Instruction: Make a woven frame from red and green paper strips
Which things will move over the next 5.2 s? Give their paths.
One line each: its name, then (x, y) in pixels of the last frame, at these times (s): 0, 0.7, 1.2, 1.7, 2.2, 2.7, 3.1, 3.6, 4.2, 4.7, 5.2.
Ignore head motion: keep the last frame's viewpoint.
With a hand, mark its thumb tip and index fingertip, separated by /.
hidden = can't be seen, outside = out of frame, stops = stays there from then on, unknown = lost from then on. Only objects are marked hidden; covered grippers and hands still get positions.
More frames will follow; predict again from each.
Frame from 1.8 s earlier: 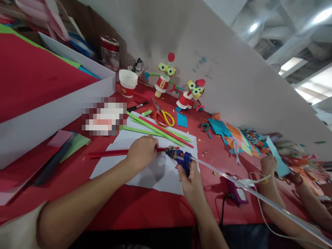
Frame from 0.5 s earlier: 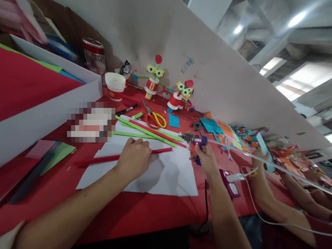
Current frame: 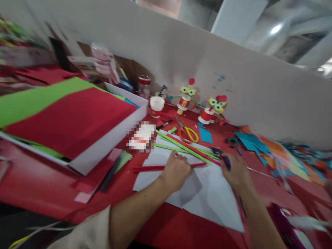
red paper strip: (169, 167) (167, 152) (151, 140) (162, 137) (173, 144) (190, 142) (191, 167) (181, 167) (178, 166) (185, 166) (170, 172)
left hand: (183, 170)/(183, 173) (188, 160)/(189, 163) (179, 145)/(182, 149) (181, 148)/(185, 152) (191, 159)/(194, 162) (195, 155)/(190, 156) (195, 170)/(191, 171) (183, 171)/(183, 170) (191, 164)/(190, 161) (195, 166)/(194, 174) (193, 168)/(189, 165)
right hand: (218, 163)/(216, 158) (194, 162)/(191, 166) (226, 155)/(222, 157) (200, 162)/(197, 165) (194, 164)/(190, 166) (191, 165)/(188, 171) (200, 158)/(200, 167) (220, 154)/(223, 164) (213, 154)/(211, 159) (214, 155)/(212, 158) (196, 167)/(193, 168)

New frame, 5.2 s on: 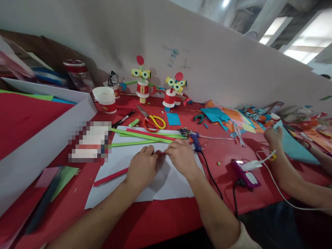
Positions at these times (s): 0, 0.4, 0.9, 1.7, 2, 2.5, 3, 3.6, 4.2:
blue hot glue gun: (193, 138) (193, 136) (187, 145) (173, 165) (169, 165) (172, 160) (183, 153) (194, 149) (187, 151)
left hand: (161, 156)/(159, 153) (154, 160)/(159, 156) (135, 171)/(138, 162) (139, 167)/(138, 163) stops
right hand: (165, 153)/(163, 155) (195, 140)/(200, 136) unknown

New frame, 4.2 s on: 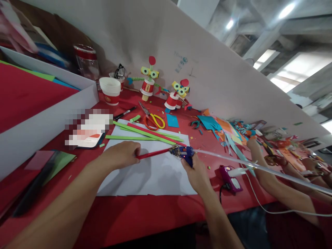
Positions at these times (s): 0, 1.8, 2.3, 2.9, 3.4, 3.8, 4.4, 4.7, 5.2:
red paper strip: (137, 158) (135, 151) (154, 143) (157, 143) (162, 142) (161, 143) (150, 146) (151, 147) (159, 146)
blue hot glue gun: (185, 152) (191, 137) (196, 138) stops
left hand: (137, 161)/(136, 158) (131, 151)/(132, 154) (146, 148)/(147, 150) (151, 147)/(152, 150) (153, 148)/(154, 149) (152, 147)/(153, 150) (148, 147)/(148, 151) (145, 147)/(146, 151) (147, 148)/(152, 151)
right hand: (183, 159)/(185, 154) (191, 138)/(191, 145) (146, 152)/(146, 147) (152, 147)/(152, 146) (155, 144)/(155, 145) (172, 137)/(175, 138) (194, 132)/(197, 135) (202, 133)/(203, 135) (161, 143)/(161, 144)

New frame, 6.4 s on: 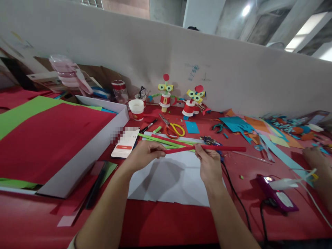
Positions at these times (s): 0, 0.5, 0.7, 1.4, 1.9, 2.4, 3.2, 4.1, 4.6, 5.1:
red paper strip: (195, 147) (193, 145) (182, 148) (177, 144) (168, 139) (129, 155) (148, 140) (130, 131) (125, 99) (169, 111)
green paper strip: (166, 142) (166, 142) (166, 142) (166, 142) (166, 142) (166, 142) (191, 88) (189, 114) (151, 123) (144, 136)
left hand: (165, 153)/(167, 156) (170, 146)/(167, 138) (175, 147)/(174, 146) (162, 140)/(161, 141) (146, 133)/(146, 132) (171, 143)/(172, 144) (142, 128)/(147, 136) (167, 143)/(164, 143) (163, 137)/(163, 139) (172, 150)/(170, 150)
right hand: (195, 144)/(195, 151) (199, 143)/(199, 146) (188, 148)/(188, 149) (199, 143)/(201, 145) (209, 142)/(212, 146) (191, 146)/(190, 148) (196, 138)/(193, 139) (174, 150)/(176, 145) (173, 151)/(170, 149) unknown

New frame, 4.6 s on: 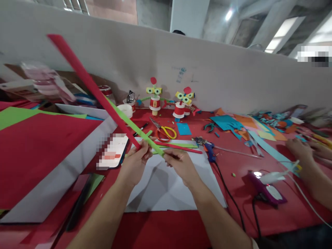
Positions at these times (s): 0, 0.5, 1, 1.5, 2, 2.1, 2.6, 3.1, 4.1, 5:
red paper strip: (106, 105) (156, 115) (172, 126) (175, 129) (176, 130) (176, 129) (175, 131) (155, 103) (175, 124) (185, 119)
blue hot glue gun: (208, 147) (202, 146) (197, 146) (187, 167) (186, 168) (186, 166) (191, 160) (205, 143) (185, 165) (200, 143)
green paper strip: (136, 129) (129, 143) (137, 142) (138, 143) (139, 143) (139, 142) (139, 142) (124, 133) (141, 139) (143, 140)
left hand: (151, 142)/(151, 144) (162, 155)/(161, 154) (157, 161)/(157, 160) (155, 160)/(154, 161) (155, 160)/(153, 162) (155, 160)/(153, 162) (155, 161)/(153, 162) (152, 146)/(150, 144) (157, 158)/(157, 157) (160, 154)/(157, 155)

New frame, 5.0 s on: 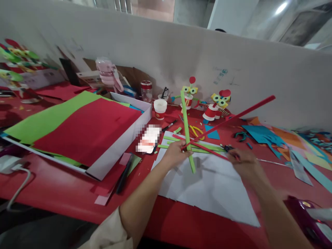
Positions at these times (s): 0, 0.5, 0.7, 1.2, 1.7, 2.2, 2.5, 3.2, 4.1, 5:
red paper strip: (226, 122) (203, 102) (163, 116) (173, 134) (170, 132) (166, 129) (165, 128) (168, 135) (161, 136) (160, 139)
blue hot glue gun: (232, 150) (241, 155) stops
green paper strip: (187, 134) (216, 118) (228, 122) (226, 123) (226, 126) (227, 126) (227, 122) (224, 122) (213, 120) (223, 118)
left hand: (192, 152)/(189, 152) (189, 139)/(189, 144) (187, 136)/(193, 142) (199, 147)/(194, 149) (199, 149)/(196, 150) (199, 149)/(197, 151) (199, 148)/(196, 151) (200, 154)/(199, 154) (199, 153)/(197, 152) (197, 153)/(195, 152)
right hand: (228, 154)/(227, 154) (199, 151)/(200, 157) (205, 146)/(204, 151) (204, 147)/(203, 153) (206, 146)/(204, 153) (205, 147)/(202, 152) (200, 154)/(201, 149) (202, 154)/(202, 150) (201, 155)/(199, 148) (199, 154)/(199, 153)

